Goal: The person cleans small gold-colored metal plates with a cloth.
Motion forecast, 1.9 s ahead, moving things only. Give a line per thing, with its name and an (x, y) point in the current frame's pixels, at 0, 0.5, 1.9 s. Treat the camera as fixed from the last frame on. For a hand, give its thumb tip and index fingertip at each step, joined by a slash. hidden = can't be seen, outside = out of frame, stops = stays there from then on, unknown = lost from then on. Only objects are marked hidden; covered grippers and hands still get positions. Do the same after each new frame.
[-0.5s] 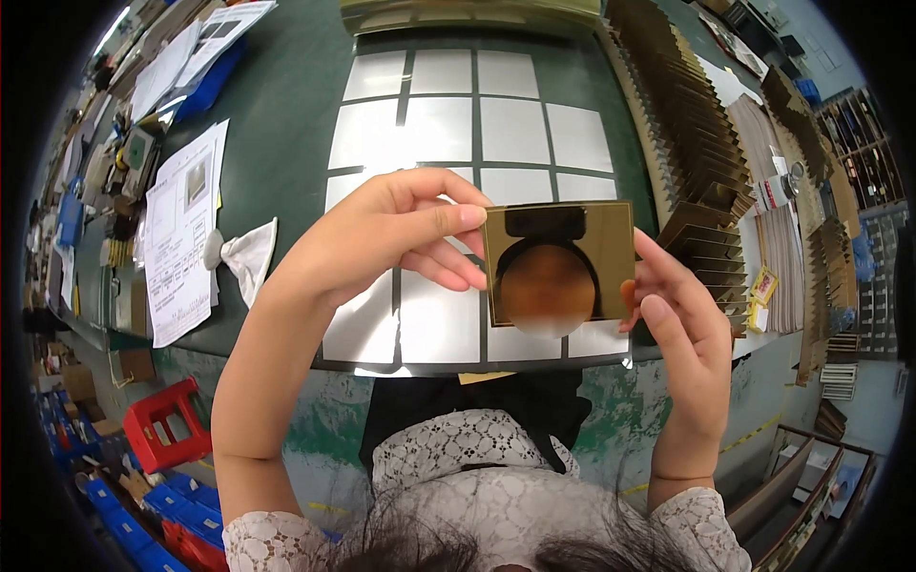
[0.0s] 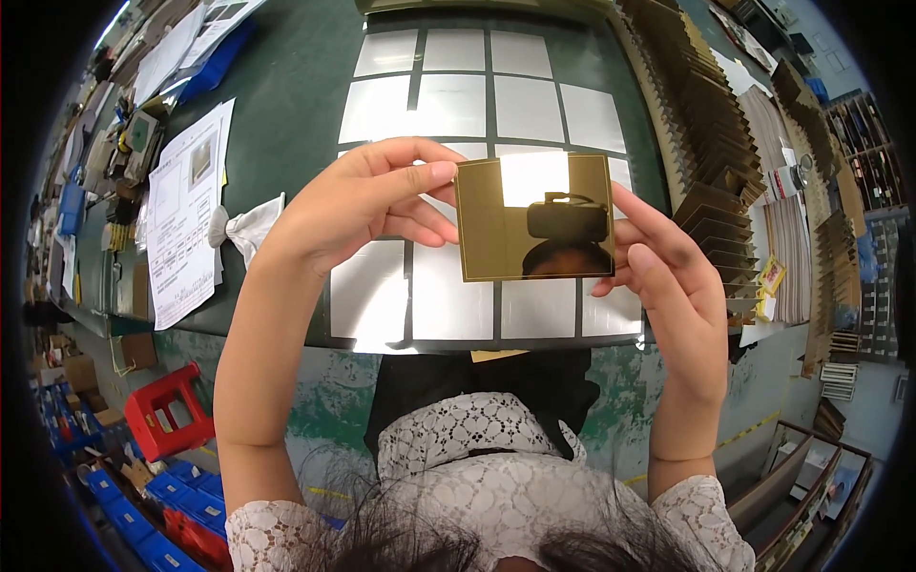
right hand: (645, 249)/(620, 191) (644, 232)/(618, 180) (630, 238)/(611, 182)

